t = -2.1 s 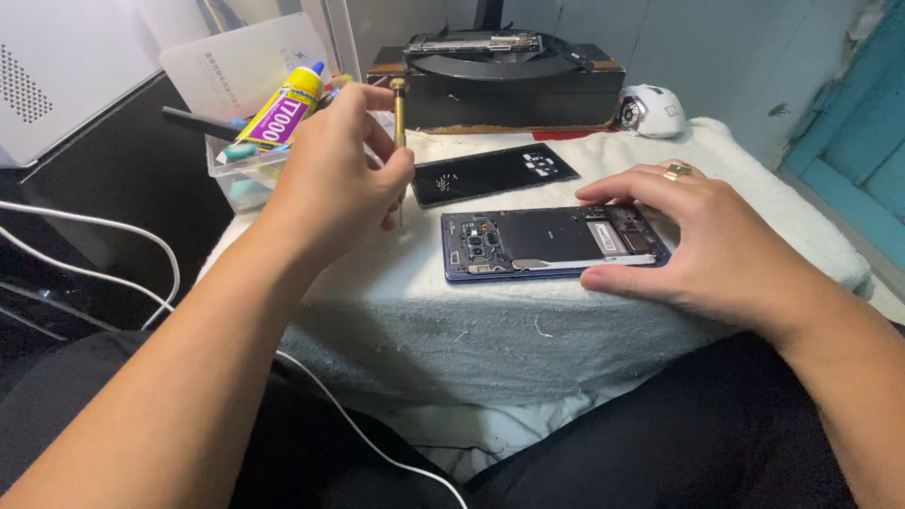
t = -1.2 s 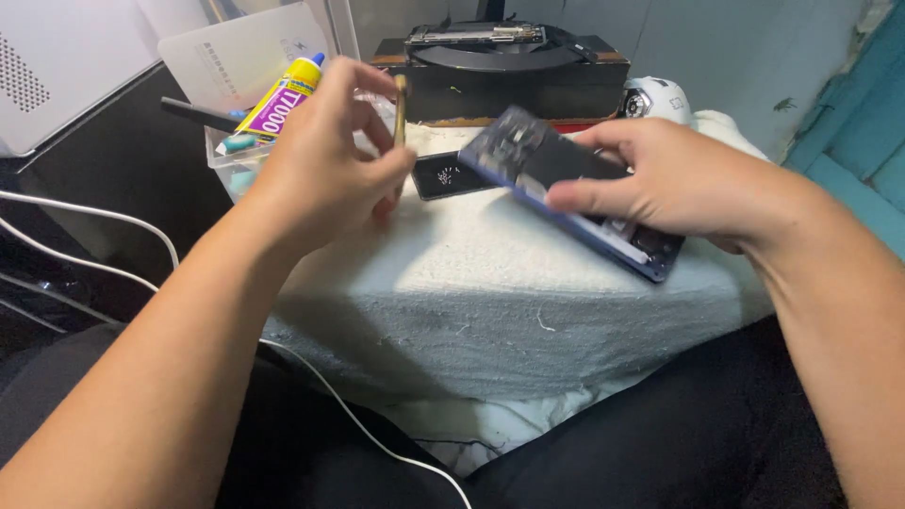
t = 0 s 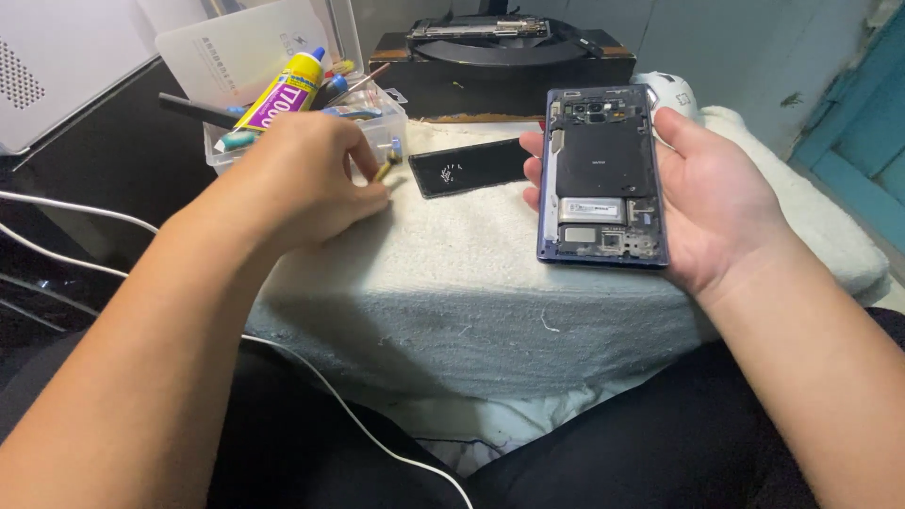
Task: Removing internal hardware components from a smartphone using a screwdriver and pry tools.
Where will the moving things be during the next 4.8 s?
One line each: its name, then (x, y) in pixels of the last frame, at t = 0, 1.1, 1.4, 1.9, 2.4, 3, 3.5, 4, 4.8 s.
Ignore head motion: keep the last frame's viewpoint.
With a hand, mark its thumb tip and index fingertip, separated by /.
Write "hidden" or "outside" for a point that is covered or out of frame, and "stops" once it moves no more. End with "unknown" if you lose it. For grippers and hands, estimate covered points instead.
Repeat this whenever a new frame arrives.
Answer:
opened blue smartphone: (601, 175) (607, 175) (604, 179) (607, 187) (601, 189) (626, 236) (571, 230) stops
gold precision screwdriver: (385, 168) (364, 207) stops
black inner cover plate with charging coil: (602, 147) (606, 139) (606, 141) (592, 120) (546, 79) (413, 59) (415, 58) (580, 107) (637, 157)
silver phone battery: (591, 209) hidden hidden (584, 206) (584, 194) (632, 242) (567, 225) stops
left hand: (385, 190)/(372, 184) (608, 203)/(573, 169) (599, 202)/(583, 174) (538, 136)/(564, 113) (511, 115)/(504, 114) (374, 51)/(352, 62) (374, 53)/(350, 62) (528, 177)/(549, 163) (364, 110)/(424, 84)
right hand: (653, 108)/(555, 119) (655, 78)/(592, 152) (648, 89)/(592, 136) (624, 109)/(575, 142) (614, 120)/(536, 139) (599, 209)/(548, 175) (552, 201)/(531, 177) (583, 120)/(566, 114) (661, 182)/(633, 150)

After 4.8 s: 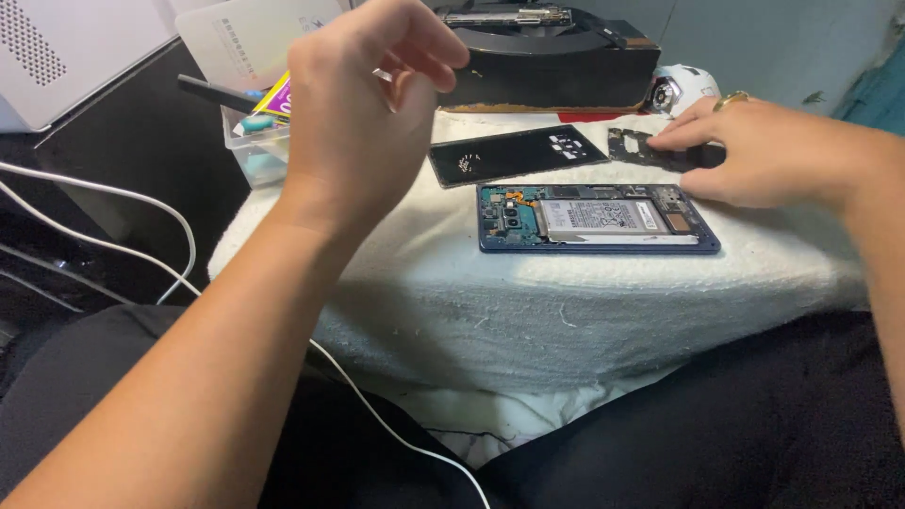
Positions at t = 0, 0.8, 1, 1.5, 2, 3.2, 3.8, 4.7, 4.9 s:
black inner cover plate with charging coil: (662, 150) (710, 155) stops
yellow and purple T7000 glue tube: (277, 96) (277, 96) (277, 96) (277, 96) (277, 96) (277, 96) (311, 75) (311, 67) (269, 22)
left hand: (392, 93)/(456, 67) (438, 97)/(459, 99) (378, 66)/(412, 64) (252, 71)/(279, 61) (186, 101)/(219, 75) (298, 90)/(334, 116) (291, 91)/(298, 81) (325, 92)/(288, 112) (280, 53)/(276, 67)
right hand: (686, 176)/(656, 143) (561, 261)/(540, 173) (562, 261)/(540, 180) (559, 256)/(537, 174) (559, 257)/(539, 175) (558, 256)/(537, 180) stops

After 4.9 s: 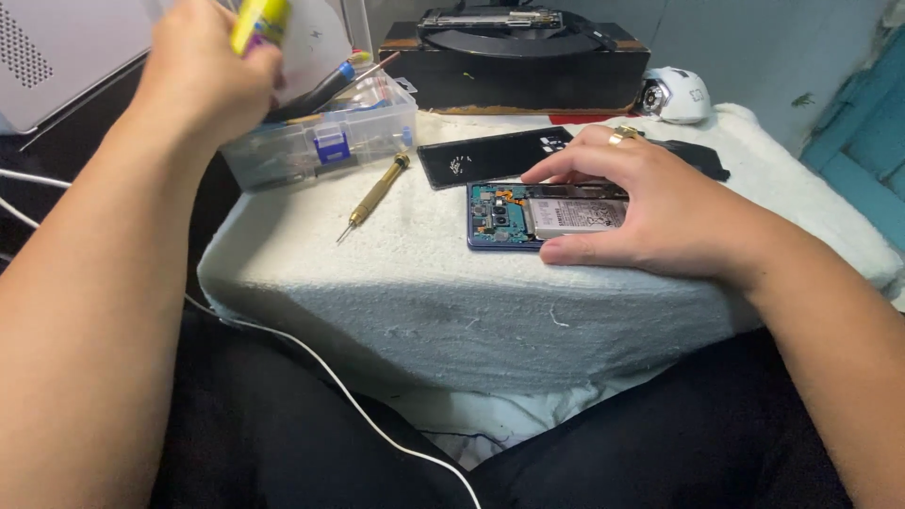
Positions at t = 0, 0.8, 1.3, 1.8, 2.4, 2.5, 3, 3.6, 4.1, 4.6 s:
yellow and purple T7000 glue tube: (259, 25) (328, 100) stops
thin black spudger stick: hidden hidden hidden hidden hidden hidden hidden (386, 104) (414, 155) (423, 161)
white ESD card: (308, 49) (308, 49) (297, 35) (291, 33) (257, 25) (262, 29) (293, 56) stops
orange plastic pry tool: hidden hidden hidden hidden (340, 23) (326, 39) (281, 83) stops
left hand: (271, 57)/(268, 70) (350, 50)/(296, 64) (353, 58)/(313, 93) (359, 67)/(350, 62) (355, 38)/(338, 69) (308, 16)/(286, 73) outside (429, 125)/(420, 123) (473, 171)/(436, 171) (478, 181)/(448, 177)

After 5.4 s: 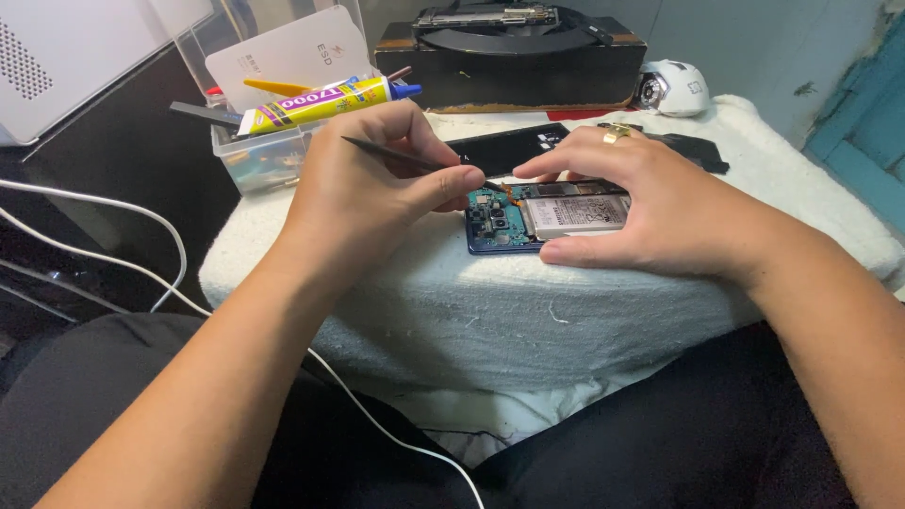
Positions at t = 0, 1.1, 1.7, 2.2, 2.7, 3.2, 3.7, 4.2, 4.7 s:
thin black spudger stick: (424, 164) (293, 164) (316, 211) stops
flat black pry tool with metal blade: (209, 113) hidden (219, 111) (230, 117) (200, 79) (423, 124) (510, 130) (522, 126) (518, 127)
left hand: (484, 178)/(451, 179) (317, 168)/(329, 164) (205, 119)/(216, 93) (206, 121)/(226, 115) outside/(110, 49) (424, 141)/(431, 100) (525, 144)/(475, 144) (533, 126)/(528, 113) (534, 130)/(508, 121)
right hand: (545, 256)/(515, 181) (591, 253)/(564, 180) (600, 256)/(573, 176) (584, 251)/(553, 205) (583, 251)/(558, 205) (589, 249)/(562, 189) (578, 248)/(558, 188) stops

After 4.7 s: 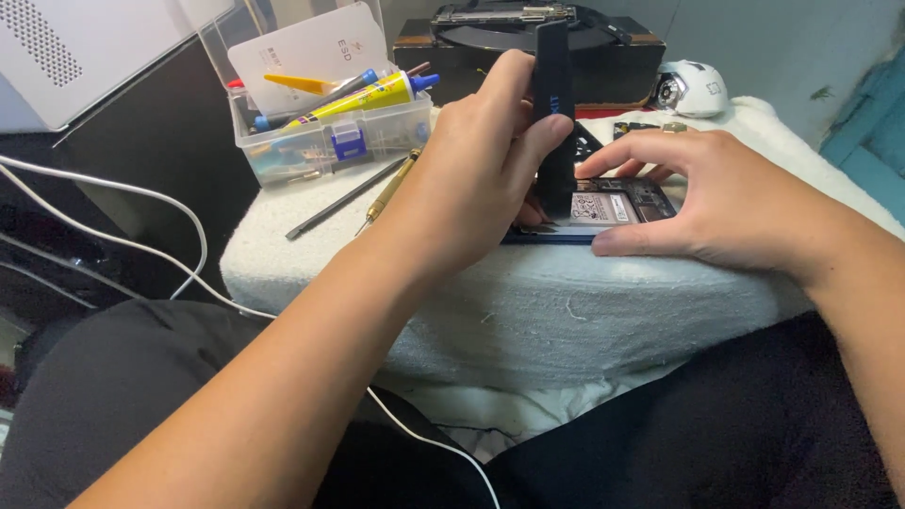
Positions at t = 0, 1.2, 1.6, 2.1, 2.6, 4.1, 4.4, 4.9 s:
opened blue smartphone: (574, 211) (610, 208) (580, 209) (574, 210) (572, 207) (582, 205) (563, 204) (563, 207)
flat black pry tool with metal blade: (553, 120) (600, 189) (540, 134) (554, 121) (542, 122) (553, 191) (568, 280) (572, 302)
left hand: (561, 126)/(535, 117) (584, 210)/(551, 210) (548, 161)/(515, 141) (562, 141)/(542, 115) (550, 148)/(539, 112) (550, 218)/(522, 205) (534, 282)/(557, 270) (541, 333)/(571, 294)
right hand: (599, 250)/(581, 183) (593, 244)/(575, 184) (594, 248)/(571, 186) (592, 249)/(573, 184) (584, 245)/(570, 189) (594, 244)/(573, 188) (596, 246)/(575, 186) (599, 216)/(586, 192)

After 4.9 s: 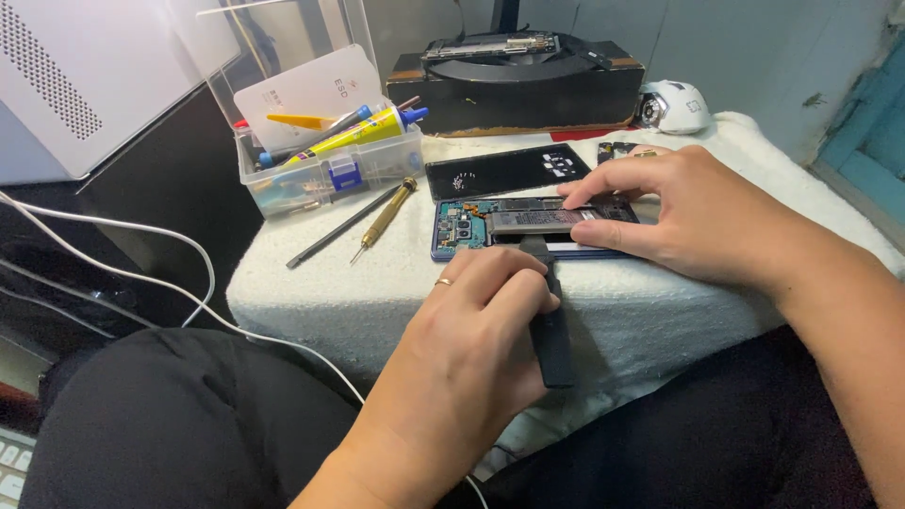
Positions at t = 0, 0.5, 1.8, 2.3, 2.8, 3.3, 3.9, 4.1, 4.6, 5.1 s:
opened blue smartphone: (540, 228) (536, 227) (536, 227) (536, 227) (536, 227) (533, 225) (553, 152) (582, 108) (522, 149) (552, 155)
silver phone battery: (546, 221) (543, 201) (688, 85) (631, 137) hidden hidden hidden hidden hidden hidden
flat black pry tool with metal blade: (547, 318) (547, 315) (477, 240) (365, 128) (268, 81) (313, 144) stops
left hand: (521, 348)/(543, 312) (520, 354)/(539, 318) (510, 236)/(501, 226) (392, 93)/(362, 99) (290, 46)/(233, 81) (321, 117)/(323, 113) (516, 161)/(434, 84) (540, 163)/(453, 101) (491, 149)/(510, 149) (513, 170)/(521, 140)
right hand: (578, 234)/(567, 211) (580, 187)/(595, 213) (704, 93)/(703, 74) (644, 149)/(628, 132) (572, 199)/(559, 172) (564, 261)/(547, 187) (555, 210)/(584, 118) (565, 134)/(575, 111) (560, 178)/(529, 166) (605, 112)/(536, 118)

